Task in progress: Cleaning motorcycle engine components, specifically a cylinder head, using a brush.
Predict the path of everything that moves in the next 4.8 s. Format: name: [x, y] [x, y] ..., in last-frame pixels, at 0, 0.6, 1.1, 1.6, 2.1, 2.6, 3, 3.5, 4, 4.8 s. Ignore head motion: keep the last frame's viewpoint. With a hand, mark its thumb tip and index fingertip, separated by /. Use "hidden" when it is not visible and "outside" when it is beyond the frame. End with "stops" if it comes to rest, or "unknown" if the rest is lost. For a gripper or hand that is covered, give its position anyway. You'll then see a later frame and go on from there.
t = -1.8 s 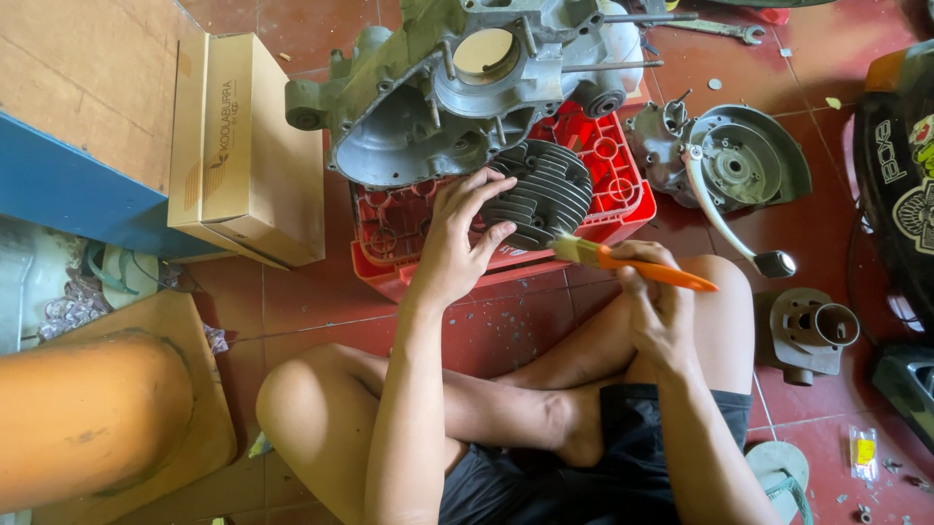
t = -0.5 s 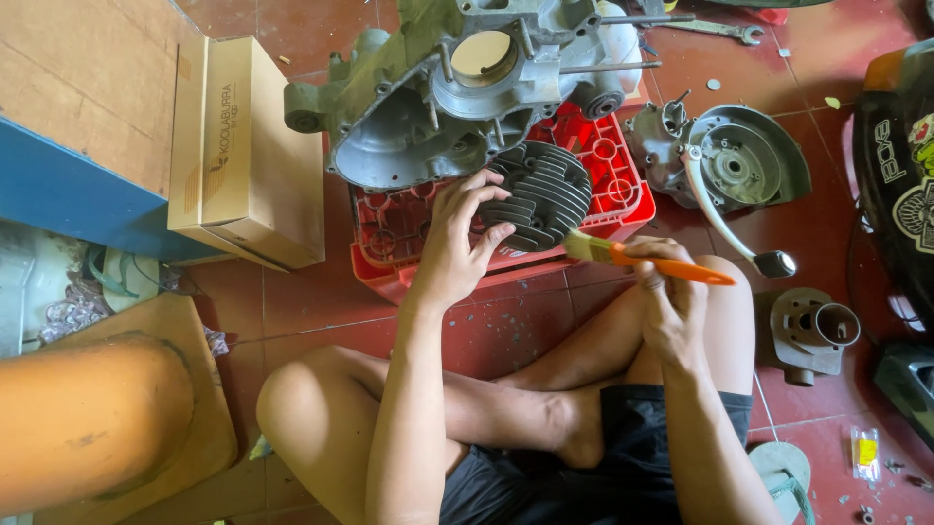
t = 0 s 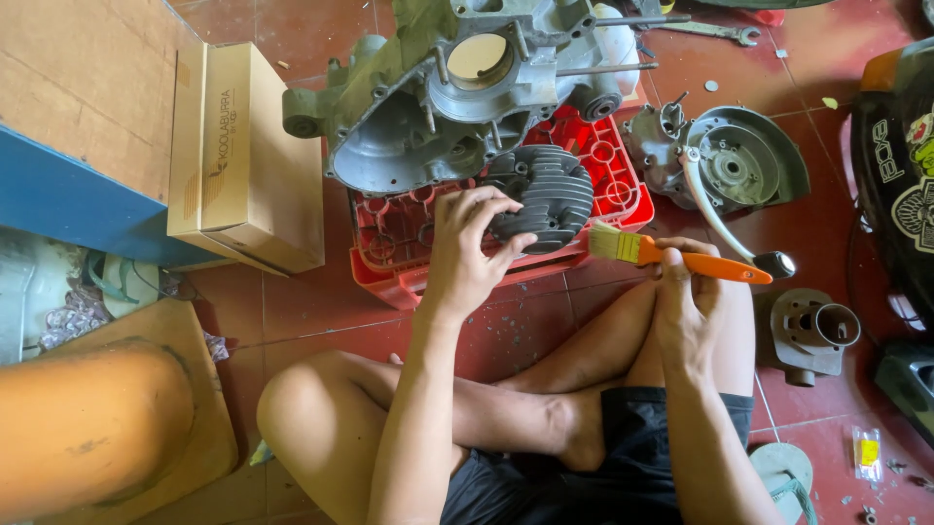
orange-handled paintbrush: [674, 258] [672, 256] [636, 262] [616, 297] [625, 299] [619, 307] [606, 307] [606, 309] [593, 301] [603, 318]
left hand: [540, 237]/[522, 207] [558, 250]/[519, 183] [573, 246]/[537, 236] [563, 246]/[543, 231] [545, 248]/[545, 231] stops
right hand: [671, 250]/[659, 245] [658, 263]/[670, 244] [620, 274]/[636, 251] [604, 296]/[606, 288] [613, 298]/[620, 283] [604, 304]/[603, 292] [595, 308]/[595, 295] [592, 305]/[591, 294] [584, 304]/[584, 295] [593, 312]/[593, 305]

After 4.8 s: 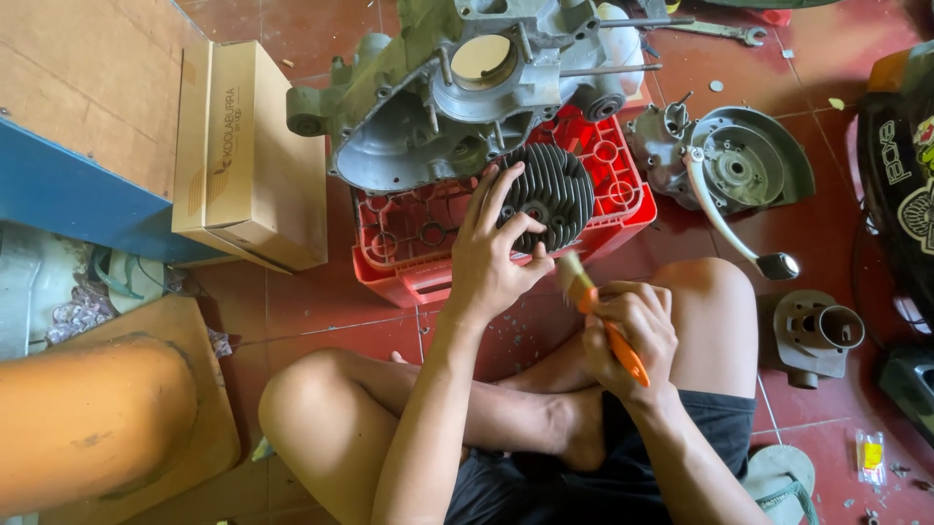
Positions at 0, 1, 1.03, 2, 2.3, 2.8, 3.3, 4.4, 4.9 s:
orange-handled paintbrush: [601, 318] [616, 296] [610, 293] [562, 311] [559, 325] [561, 321] [552, 311] [607, 287] [560, 284]
left hand: [540, 245]/[541, 226] [539, 247]/[539, 228] [539, 247]/[539, 229] [523, 250]/[535, 214] [527, 246]/[529, 219] [514, 237]/[534, 215] [509, 231]/[533, 204] [495, 220]/[491, 183] [498, 233]/[495, 188]
right hand: [591, 312]/[591, 305] [606, 299]/[608, 286] [602, 298]/[603, 289] [534, 320]/[542, 302] [528, 327]/[547, 330] [529, 327]/[539, 322] [521, 318]/[533, 315] [574, 295]/[583, 274] [535, 273]/[557, 263]

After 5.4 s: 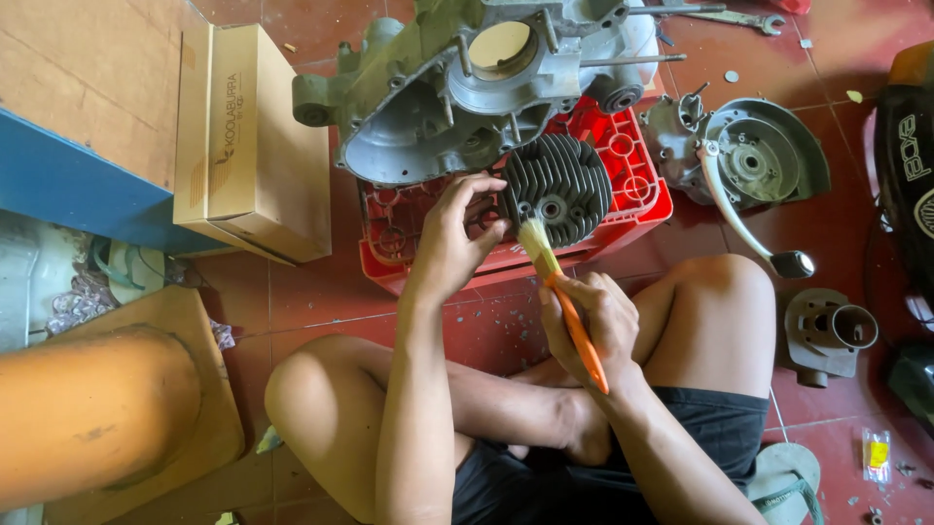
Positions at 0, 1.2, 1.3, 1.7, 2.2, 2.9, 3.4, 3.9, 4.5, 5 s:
orange-handled paintbrush: [563, 302] [557, 300] [550, 290] [561, 302] [619, 198] [567, 179] [605, 254] [563, 297] [636, 290] [590, 307]
right hand: [543, 291]/[554, 278] [535, 289]/[544, 276] [529, 282]/[538, 271] [541, 297]/[549, 282] [583, 195]/[590, 182] [537, 194]/[551, 182] [578, 246]/[581, 248] [550, 291]/[553, 286] [626, 275]/[630, 274] [572, 302]/[576, 297]

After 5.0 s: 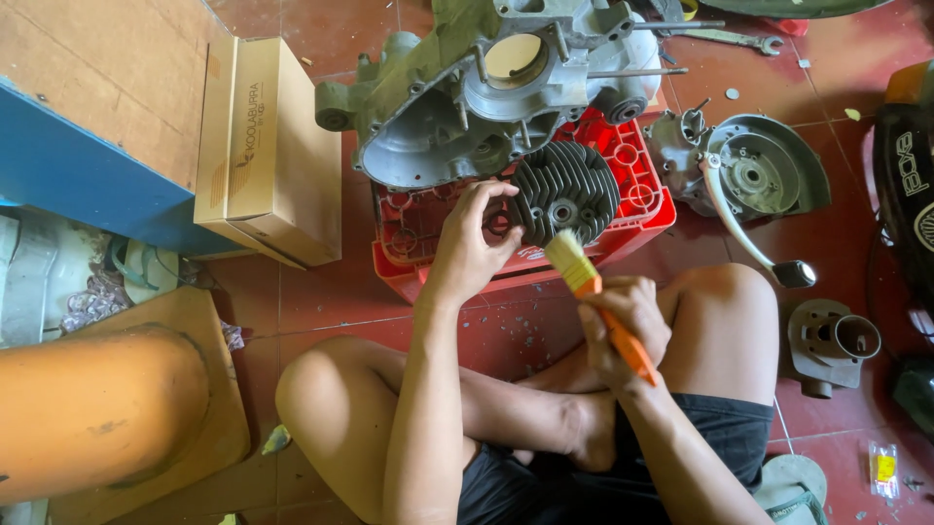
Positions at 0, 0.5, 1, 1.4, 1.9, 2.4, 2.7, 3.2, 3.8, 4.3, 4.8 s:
orange-handled paintbrush: [601, 306] [587, 157] [706, 146] [638, 188] [583, 217] [597, 193] [588, 193] [602, 213] [620, 208] [647, 202] [618, 205]
right hand: [583, 301]/[587, 297] [571, 166]/[564, 154] [690, 152]/[700, 132] [623, 195]/[621, 184] [569, 225]/[568, 215] [578, 207]/[575, 196] [574, 210]/[582, 201] [584, 228]/[589, 221] [601, 216]/[602, 208] [630, 224]/[630, 213] [612, 221]/[601, 210]

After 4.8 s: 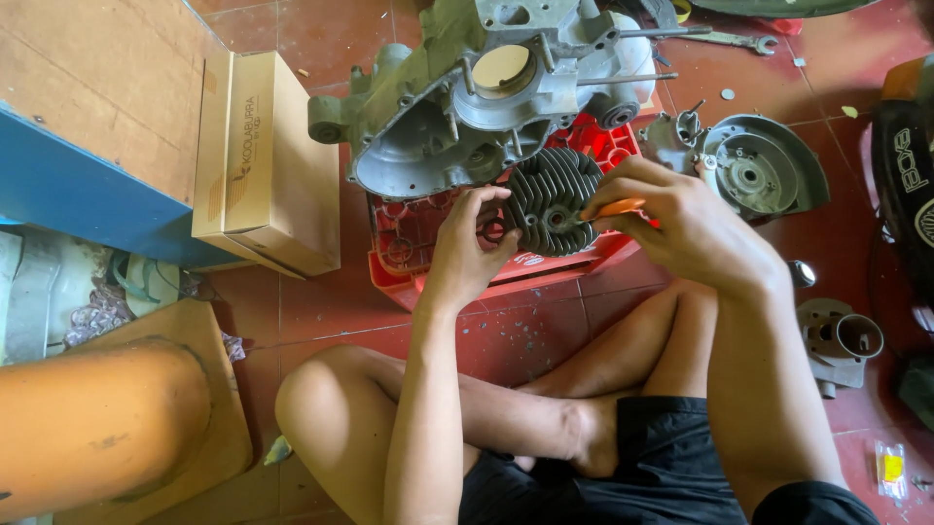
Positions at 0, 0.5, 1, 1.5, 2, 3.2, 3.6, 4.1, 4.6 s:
orange-handled paintbrush: [610, 210] [603, 210] [607, 207] [607, 266] [683, 282] [675, 200] [635, 206] [648, 213] [671, 213]
black finned cylinder head: [558, 201] [555, 202] [553, 202] [557, 204] [559, 204] [546, 215] stops
left hand: [514, 240]/[507, 193] [516, 236]/[505, 191] [515, 237]/[504, 193] [516, 236]/[505, 192] [615, 251]/[552, 163] [552, 277]/[502, 164] [541, 486]/[553, 428] [371, 345]/[340, 325] [590, 347]/[595, 324]
right hand: [605, 226]/[593, 216] [584, 224]/[591, 221] [587, 227]/[594, 214] [593, 273]/[597, 266] [667, 283]/[678, 272] [673, 206]/[680, 189] [631, 219]/[640, 198] [647, 219]/[645, 201] [673, 218]/[671, 198]

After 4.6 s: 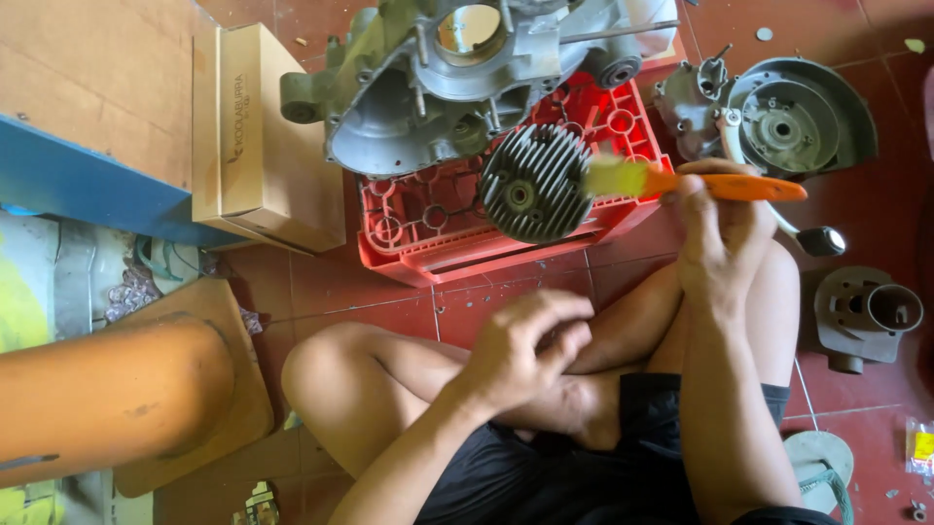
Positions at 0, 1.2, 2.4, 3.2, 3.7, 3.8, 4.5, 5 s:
orange-handled paintbrush: [690, 184] [622, 138] [658, 224] [685, 197] [700, 171] [661, 187] [642, 213] [677, 238]
black finned cylinder head: [537, 184] [554, 181] [548, 179] [549, 182] [551, 178] stops
left hand: [581, 333]/[587, 310] [575, 228]/[543, 132] [565, 244]/[540, 136] [556, 246]/[550, 139] [559, 245]/[545, 137] [585, 252]/[546, 133] [576, 231]/[545, 141] [568, 237]/[546, 149]
right hand: [692, 189]/[692, 166] [608, 135]/[608, 125] [656, 246]/[658, 225] [691, 214]/[690, 196] [705, 194]/[713, 169] [667, 200]/[660, 185] [631, 244]/[634, 217] [662, 276]/[667, 239]

